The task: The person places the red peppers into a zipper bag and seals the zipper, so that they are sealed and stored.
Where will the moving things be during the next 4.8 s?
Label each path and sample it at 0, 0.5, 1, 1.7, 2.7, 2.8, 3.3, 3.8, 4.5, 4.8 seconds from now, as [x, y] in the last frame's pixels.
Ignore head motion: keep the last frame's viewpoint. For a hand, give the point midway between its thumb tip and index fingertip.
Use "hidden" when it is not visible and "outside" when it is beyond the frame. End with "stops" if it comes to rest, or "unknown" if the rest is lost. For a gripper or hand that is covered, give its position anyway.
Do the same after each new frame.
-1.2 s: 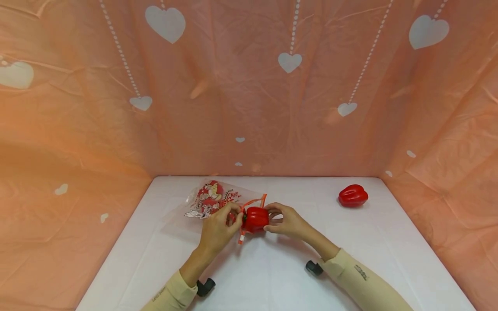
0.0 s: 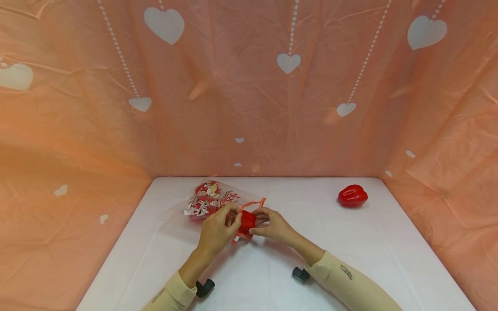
red bell pepper: [246, 222] [245, 224] [243, 224] [238, 224] stops
right hand: [248, 224] [249, 224] [249, 225] [242, 224] [242, 226] [244, 226] [255, 225] [276, 219] [310, 208] [324, 203]

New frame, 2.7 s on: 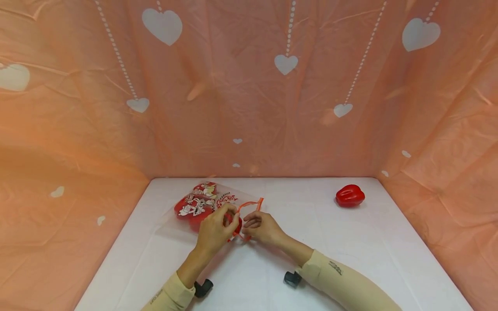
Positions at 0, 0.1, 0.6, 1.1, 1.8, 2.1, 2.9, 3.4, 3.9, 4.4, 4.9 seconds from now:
red bell pepper: [349, 195] [349, 195] [349, 195] [349, 195] [349, 195] [349, 195] [350, 195] [350, 195] [347, 197] [344, 199] [329, 198]
right hand: [240, 227] [242, 226] [253, 225] [274, 219] [308, 208] [322, 203] [346, 189] [349, 189] [350, 195] [349, 200] [335, 199]

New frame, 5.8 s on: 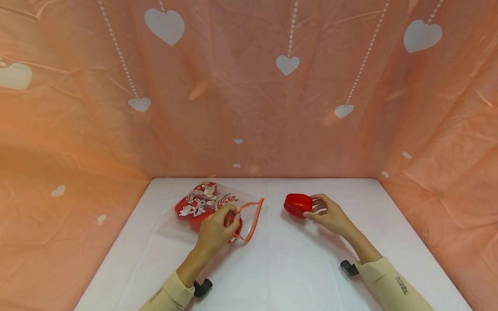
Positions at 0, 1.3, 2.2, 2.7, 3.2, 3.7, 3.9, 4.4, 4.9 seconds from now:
red bell pepper: [298, 205] [262, 215] [254, 212] [251, 211] [250, 213] [248, 211] [246, 209] [242, 206] [237, 205]
right hand: [304, 206] [269, 216] [258, 214] [257, 215] [259, 216] [256, 216] [254, 215] [251, 211] [245, 211]

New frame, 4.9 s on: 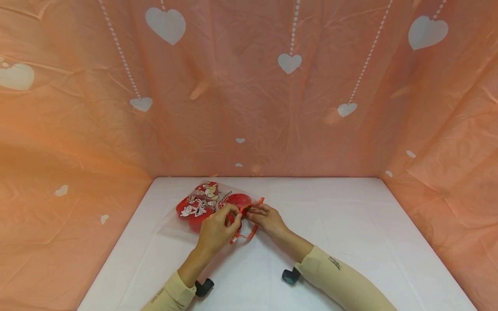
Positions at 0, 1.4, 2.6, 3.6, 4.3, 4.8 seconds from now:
left hand: [237, 217] [227, 234] [217, 258] [226, 256] stops
right hand: [247, 211] [245, 247] [230, 254] stops

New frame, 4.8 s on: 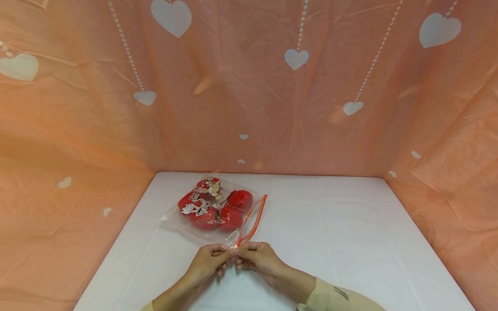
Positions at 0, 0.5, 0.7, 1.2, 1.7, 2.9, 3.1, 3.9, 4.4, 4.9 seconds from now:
right hand: [231, 254] [232, 250] [233, 246] [234, 241] [232, 249] [242, 238] [244, 235] [247, 225] [251, 218] [255, 210]

